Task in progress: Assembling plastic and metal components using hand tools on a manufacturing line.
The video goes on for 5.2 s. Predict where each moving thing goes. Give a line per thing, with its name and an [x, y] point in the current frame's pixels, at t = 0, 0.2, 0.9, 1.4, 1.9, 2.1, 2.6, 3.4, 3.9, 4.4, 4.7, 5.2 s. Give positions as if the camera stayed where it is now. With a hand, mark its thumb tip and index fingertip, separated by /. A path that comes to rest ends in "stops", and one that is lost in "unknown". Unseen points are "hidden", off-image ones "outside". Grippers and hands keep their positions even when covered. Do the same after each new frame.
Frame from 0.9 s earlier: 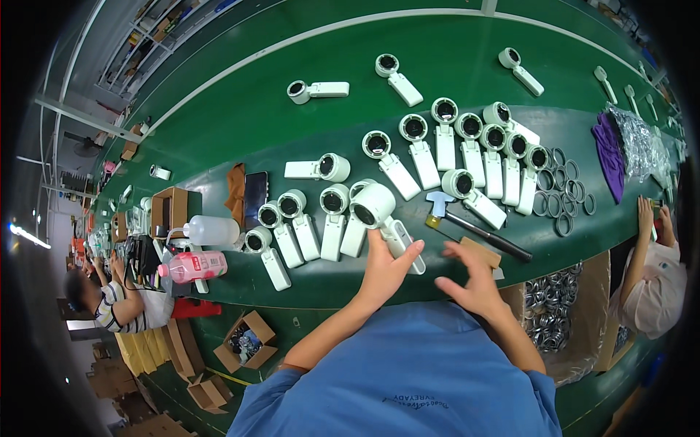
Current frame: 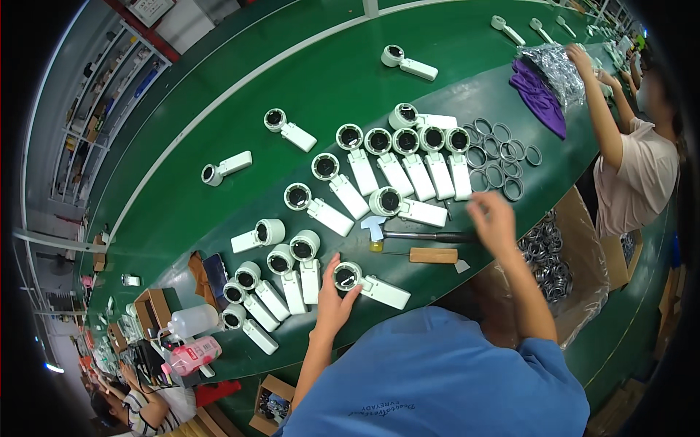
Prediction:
white handheld fan: [370, 285] [369, 282] [341, 287] [350, 287] [354, 282] [358, 288] [353, 288] [360, 299] [359, 296] stops
silver ring: [494, 176] [496, 172] [374, 271] [350, 280] [349, 278] [350, 276] [353, 274] [357, 269] stops
small mallet with yellow tip: [416, 235] [416, 235] [416, 235] [416, 235] [416, 235] [416, 235] [416, 235] [421, 228] [424, 224] [429, 253] [405, 250] [405, 230]
left hand: [359, 286]/[335, 259] [362, 282]/[338, 256] [355, 283]/[331, 255] [366, 298]/[326, 264] [369, 294]/[332, 263] [370, 288]/[326, 260] [381, 283]/[322, 261] [374, 274]/[325, 248] [375, 276]/[335, 245] [376, 279]/[337, 245] [376, 280]/[337, 246] [376, 284]/[343, 251]
right hand: [468, 211]/[469, 205] [493, 181]/[495, 174] [395, 267]/[391, 265] [363, 278]/[360, 276] [363, 278]/[358, 272] [336, 268]/[333, 257] [332, 267]/[338, 264] [340, 239]/[345, 237] [436, 230]/[437, 223] [446, 266]/[443, 261] [427, 261]/[423, 252] [417, 239]/[413, 223]

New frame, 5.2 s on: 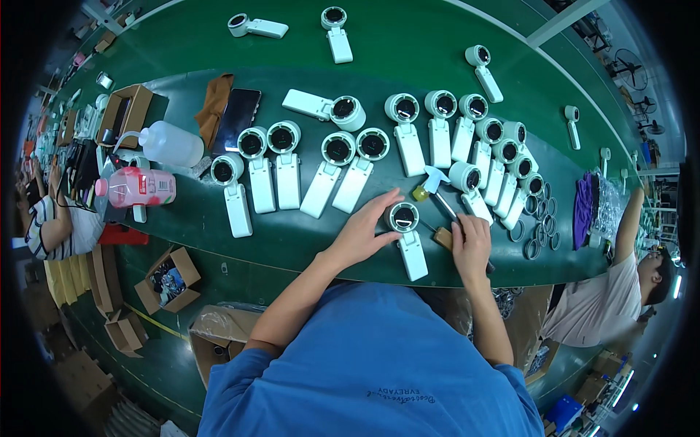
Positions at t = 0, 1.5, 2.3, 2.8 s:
white handheld fan: [408, 238] [404, 26] stops
silver ring: [404, 216] hidden [389, 8] [389, 8]
small mallet with yellow tip: [450, 212] [462, 222] stops
white handheld fan: [337, 34] [337, 34] [423, 158] [387, 195]
left hand: [400, 239]/[397, 188] [344, 23]/[328, 1] [450, 159]/[441, 92] [430, 220]/[423, 185]
right hand: [456, 227]/[462, 212] [417, 260]/[412, 256] [421, 212]/[460, 171] [444, 246]/[459, 223]

